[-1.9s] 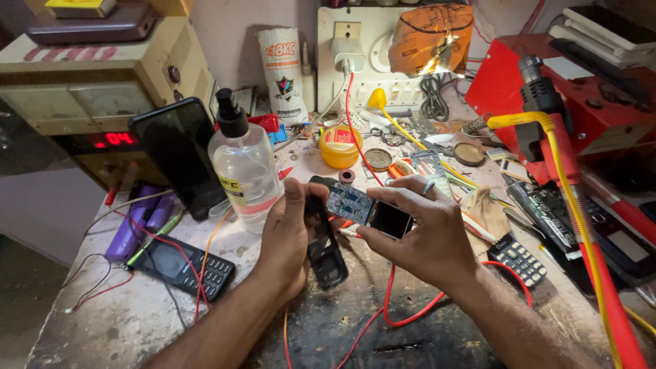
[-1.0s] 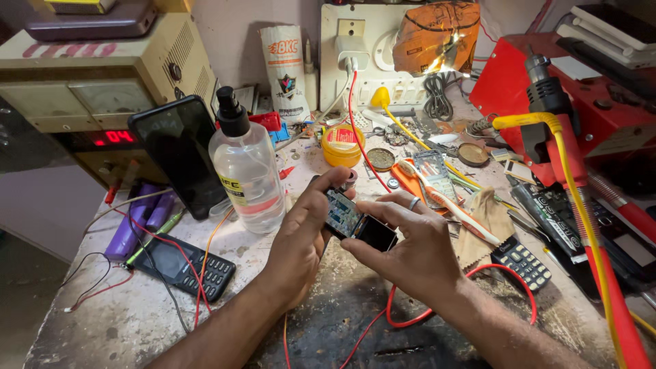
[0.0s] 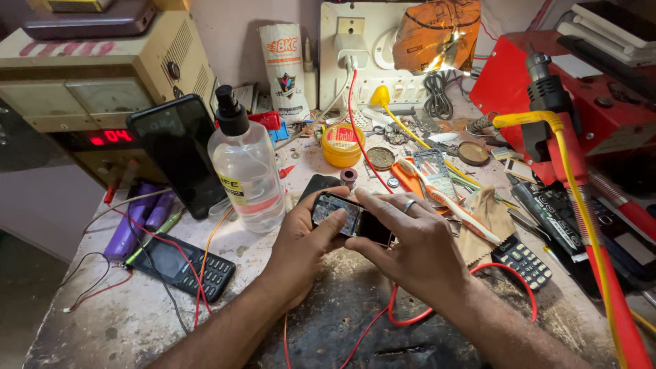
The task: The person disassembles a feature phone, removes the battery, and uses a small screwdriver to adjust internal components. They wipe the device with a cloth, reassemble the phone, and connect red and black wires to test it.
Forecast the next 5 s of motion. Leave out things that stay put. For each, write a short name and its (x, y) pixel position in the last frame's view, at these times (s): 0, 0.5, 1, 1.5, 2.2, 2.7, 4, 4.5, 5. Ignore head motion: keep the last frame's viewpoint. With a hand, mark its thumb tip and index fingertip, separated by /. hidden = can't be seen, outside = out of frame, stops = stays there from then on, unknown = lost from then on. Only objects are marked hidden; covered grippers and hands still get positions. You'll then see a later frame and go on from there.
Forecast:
black phone housing: (352, 220) (359, 228) (347, 236) (331, 197) (353, 215) (353, 221) (354, 207) stops
phone circuit board with screen: (352, 219) (357, 226) (337, 223) (330, 197) (353, 215) (353, 222) (354, 208) stops
left hand: (343, 212)/(350, 194) (349, 219)/(357, 204) (351, 225)/(364, 210) (312, 191)/(316, 178) (352, 234)/(355, 203) (352, 226)/(360, 208) (354, 219)/(352, 213) stops
right hand: (350, 248)/(361, 192) (365, 225)/(356, 195) (366, 233)/(353, 207) (373, 232)/(370, 177) (389, 216)/(378, 177) (396, 199)/(379, 187) (367, 223)/(358, 202) (371, 217)/(359, 210) (371, 215)/(360, 207)

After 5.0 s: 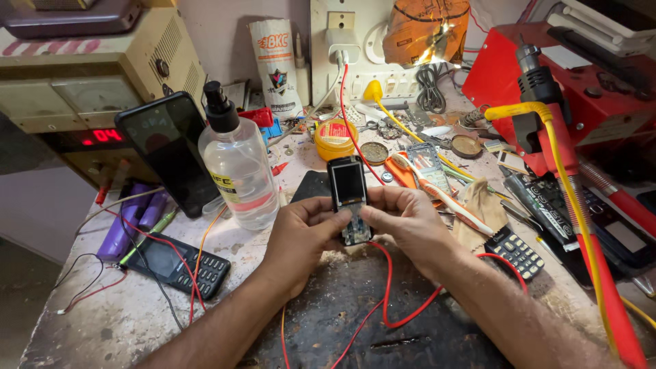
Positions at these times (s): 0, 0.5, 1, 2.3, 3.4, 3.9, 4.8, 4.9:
black phone housing: (351, 201) (350, 198) (352, 201) (353, 196) (348, 202) (350, 210) (360, 217) (356, 222)
phone circuit board with screen: (351, 203) (350, 200) (353, 203) (353, 198) (348, 204) (351, 212) (360, 217) (356, 222)
left hand: (346, 213)/(349, 207) (350, 222)/(351, 201) (347, 210)/(351, 209) (343, 209)/(349, 212) (343, 218)/(342, 192) (347, 227)/(345, 199) (344, 220)/(358, 205) (344, 206)/(354, 201)
right hand: (365, 210)/(353, 203) (359, 211)/(351, 211) (359, 214)/(351, 217) (357, 213)/(351, 208) (357, 215)/(357, 174) (373, 201)/(365, 173) (376, 197)/(365, 182) (370, 201)/(361, 184)

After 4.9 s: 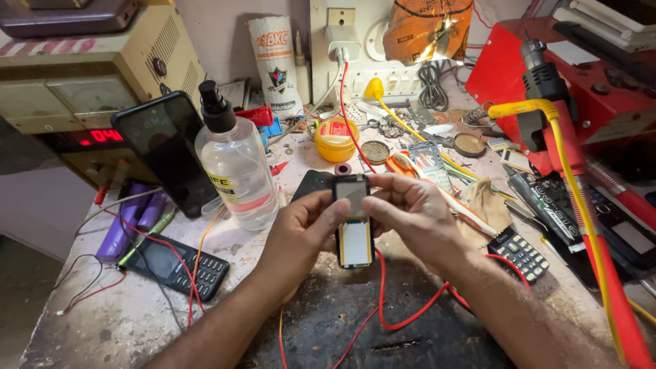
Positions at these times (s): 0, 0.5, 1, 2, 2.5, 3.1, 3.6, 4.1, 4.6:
left hand: (342, 206)/(352, 200) (349, 211)/(352, 204) (352, 217)/(354, 196) (346, 206)/(349, 195) (351, 211)/(351, 204) (336, 199)/(359, 189) (322, 195)/(362, 190) (346, 201)/(344, 167) (339, 203)/(334, 174)
right hand: (368, 201)/(359, 183) (364, 206)/(355, 190) (373, 203)/(366, 184) (367, 205)/(357, 191) (365, 208)/(360, 195) (343, 235)/(349, 179) (349, 234)/(354, 177) (346, 240)/(352, 178) (354, 229)/(349, 195)

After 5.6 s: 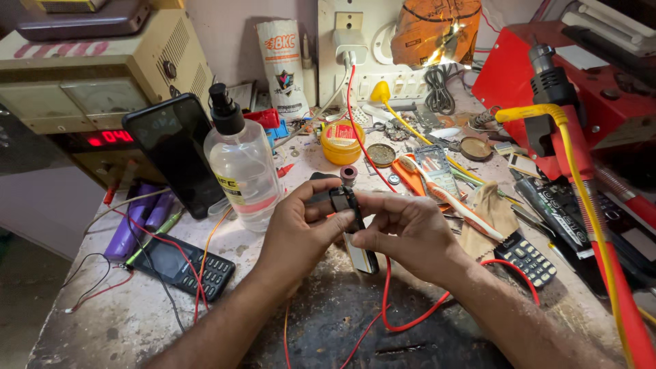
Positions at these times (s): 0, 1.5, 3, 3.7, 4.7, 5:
black phone housing: (355, 230) (366, 234) (365, 234) (370, 236) (356, 230) (348, 215)
phone circuit board with screen: (355, 234) (367, 237) (366, 236) (370, 237) (356, 230) (348, 215)
left hand: (348, 215)/(340, 184) (364, 222)/(361, 205) (354, 210)/(356, 198) (368, 226)/(370, 221) (349, 218)/(353, 213) (334, 197)/(347, 197)
right hand: (359, 243)/(353, 201) (373, 210)/(366, 200) (366, 210)/(365, 197) (380, 190)/(368, 195) (366, 216)/(362, 208) (371, 221)/(370, 186)

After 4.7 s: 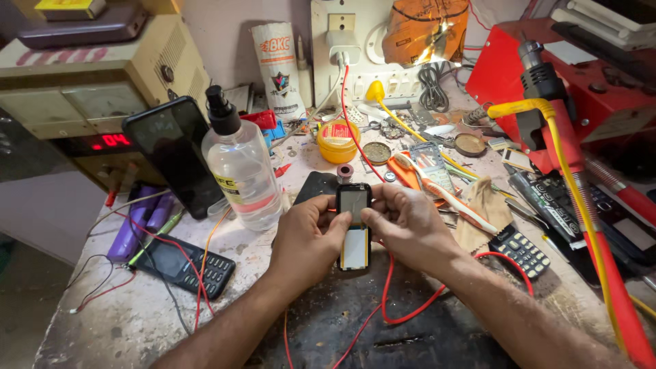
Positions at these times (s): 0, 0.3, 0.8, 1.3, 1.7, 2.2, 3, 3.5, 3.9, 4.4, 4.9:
black phone housing: (354, 228) (345, 213) (341, 217) (344, 220) (354, 233) (353, 223) (345, 221) (346, 222) (347, 222) (347, 224) (363, 239)
phone circuit board with screen: (354, 228) (345, 213) (342, 217) (344, 220) (354, 234) (353, 224) (345, 222) (346, 223) (347, 223) (347, 225) (363, 241)
beige cloth: (482, 212) (482, 212) (482, 212) (482, 212) (482, 212) (487, 218) (487, 224) (468, 217) (462, 228) (467, 221) (413, 243)
orange and white toothbrush: (446, 197) (446, 197) (446, 197) (446, 197) (446, 197) (446, 197) (445, 192) (436, 188) stops
left hand: (347, 216)/(350, 211) (331, 195)/(344, 195) (327, 198)/(340, 194) (331, 203)/(339, 198) (342, 207)/(358, 207) (360, 229)/(355, 193) (354, 223)/(346, 190) (353, 220)/(348, 189) (352, 221)/(348, 189) (353, 220)/(349, 188) (363, 228)/(375, 212)
right hand: (363, 214)/(360, 206) (367, 219)/(366, 184) (359, 262)/(348, 221) (357, 260)/(349, 224) (375, 202)/(373, 193) (496, 185)/(489, 170) (473, 230)/(467, 224) (490, 171)/(472, 174) (469, 188)/(485, 195) (496, 197)/(490, 187) (416, 213)/(416, 198)

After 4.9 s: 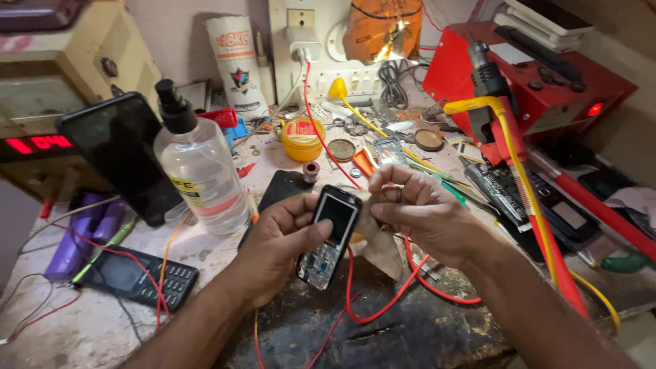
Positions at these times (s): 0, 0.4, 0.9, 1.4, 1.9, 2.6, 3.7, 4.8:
black phone housing: (328, 238) (318, 225) (308, 219) (316, 225) (333, 235) (312, 225) (311, 236) (318, 245)
phone circuit board with screen: (328, 240) (318, 227) (308, 221) (316, 227) (333, 237) (312, 226) (311, 236) (313, 254)
beige cloth: (377, 238) (358, 248) (356, 243) (360, 233) (370, 230) (378, 207) (339, 209) (321, 228)
left hand: (328, 227)/(339, 210) (316, 211)/(320, 196) (305, 205)/(311, 188) (312, 217)/(318, 197) (329, 228)/(336, 205) (316, 213)/(315, 194) (301, 219)/(322, 194) (311, 225)/(339, 219)
right hand: (378, 209)/(378, 193) (361, 230)/(346, 224) (377, 213)/(355, 224) (373, 204)/(347, 218) (389, 188)/(368, 198) (369, 195)/(361, 193) (351, 240)/(342, 219) (339, 249)/(322, 225)

